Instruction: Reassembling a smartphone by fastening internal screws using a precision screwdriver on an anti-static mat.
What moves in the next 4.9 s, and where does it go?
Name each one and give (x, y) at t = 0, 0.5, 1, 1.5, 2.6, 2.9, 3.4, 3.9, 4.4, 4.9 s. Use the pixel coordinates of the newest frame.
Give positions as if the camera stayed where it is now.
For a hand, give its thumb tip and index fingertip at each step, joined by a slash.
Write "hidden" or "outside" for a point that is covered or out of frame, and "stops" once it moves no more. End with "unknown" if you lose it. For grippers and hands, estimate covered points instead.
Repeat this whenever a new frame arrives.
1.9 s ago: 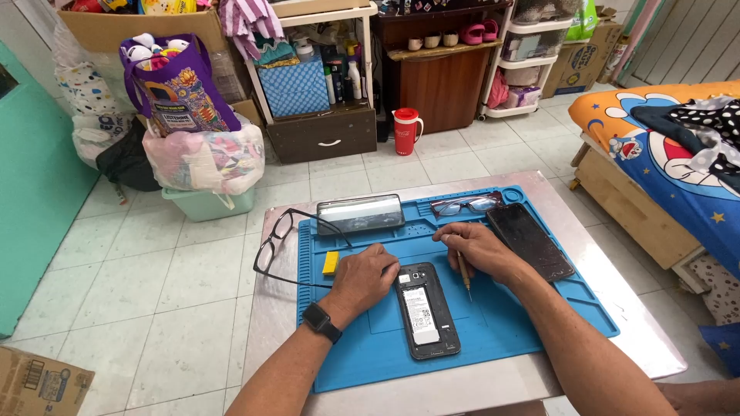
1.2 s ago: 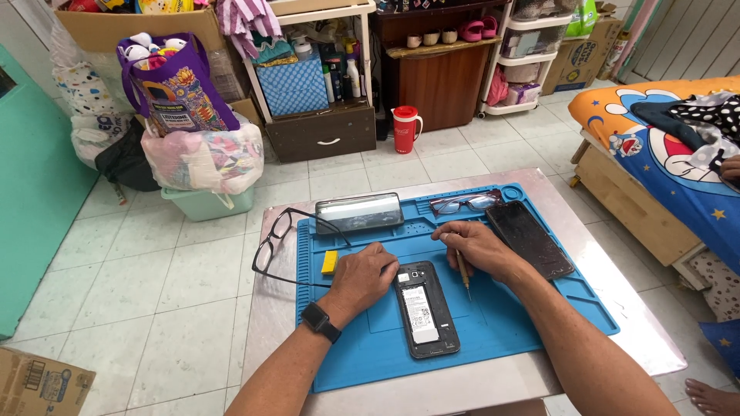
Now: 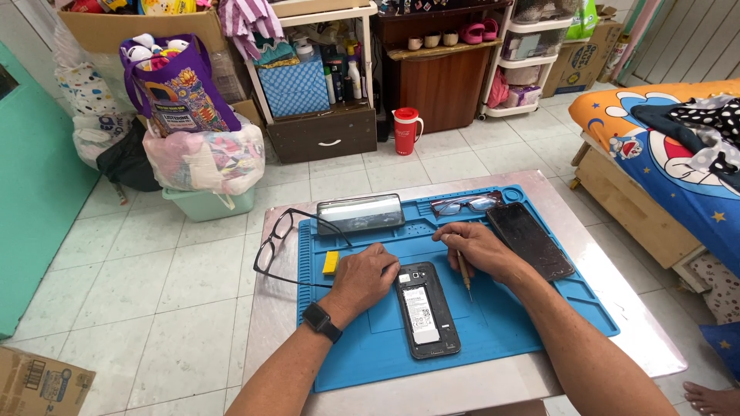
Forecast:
left hand: (397, 264)/(397, 266) (397, 264)/(397, 265) (396, 264)/(398, 265) (397, 264)/(397, 265) (397, 264)/(398, 265) (398, 264)/(398, 265) (397, 264)/(398, 265) (397, 264)/(397, 265) (397, 264)/(398, 265) (395, 257)/(394, 250)

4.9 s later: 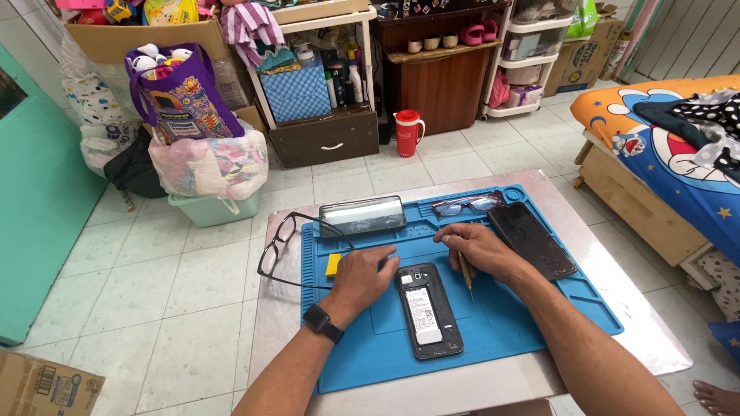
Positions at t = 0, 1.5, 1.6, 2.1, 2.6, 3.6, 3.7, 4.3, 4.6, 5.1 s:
left hand: (397, 259)/(396, 252) (399, 266)/(400, 266) stops

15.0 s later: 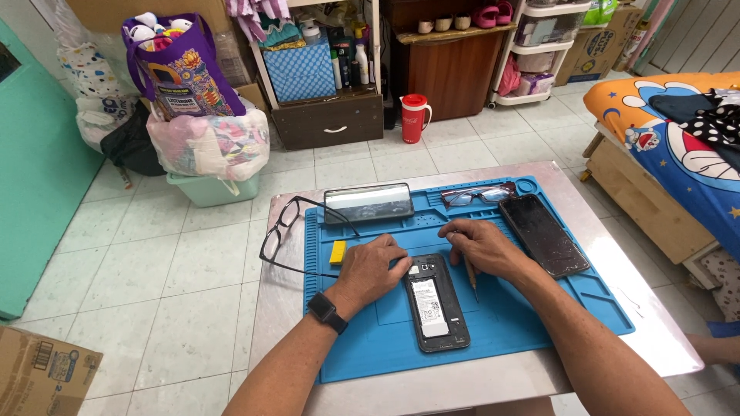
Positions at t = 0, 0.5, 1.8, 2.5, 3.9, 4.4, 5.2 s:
left hand: (409, 259)/(406, 259) (409, 258)/(406, 258) (408, 258)/(406, 258) (409, 259)/(406, 258) (422, 249)/(407, 238) (418, 254)/(410, 246) (418, 258)/(410, 255)

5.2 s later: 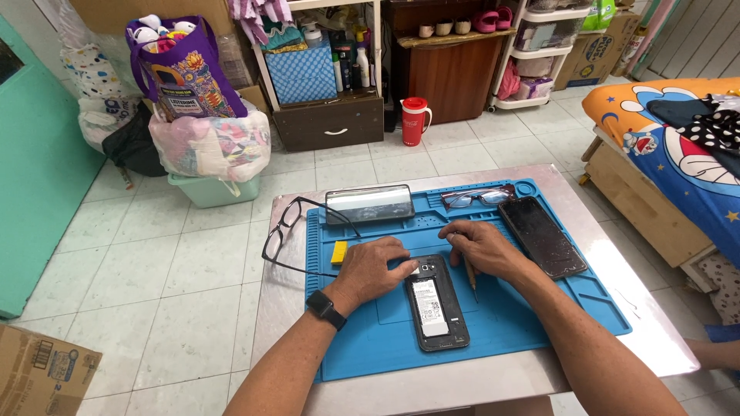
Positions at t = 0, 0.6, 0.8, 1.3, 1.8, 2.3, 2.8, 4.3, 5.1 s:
brass-colored precision screwdriver: (469, 273) (471, 272) (471, 272) (471, 274) (475, 276) (475, 277) (474, 276) (430, 320) hidden
left hand: (419, 258)/(410, 255) (418, 259)/(410, 255) (418, 259)/(410, 255) (419, 259)/(411, 255) (419, 259)/(410, 255) (419, 258)/(411, 256) (417, 259)/(411, 256) (405, 254)/(397, 264) (405, 254)/(397, 263)
right hand: (450, 236)/(438, 238) (451, 236)/(439, 237) (451, 236)/(439, 238) (450, 236)/(439, 239) (451, 233)/(440, 240) (451, 234)/(440, 240) (449, 236)/(438, 239) (435, 288)/(426, 296) (435, 302)/(420, 323)

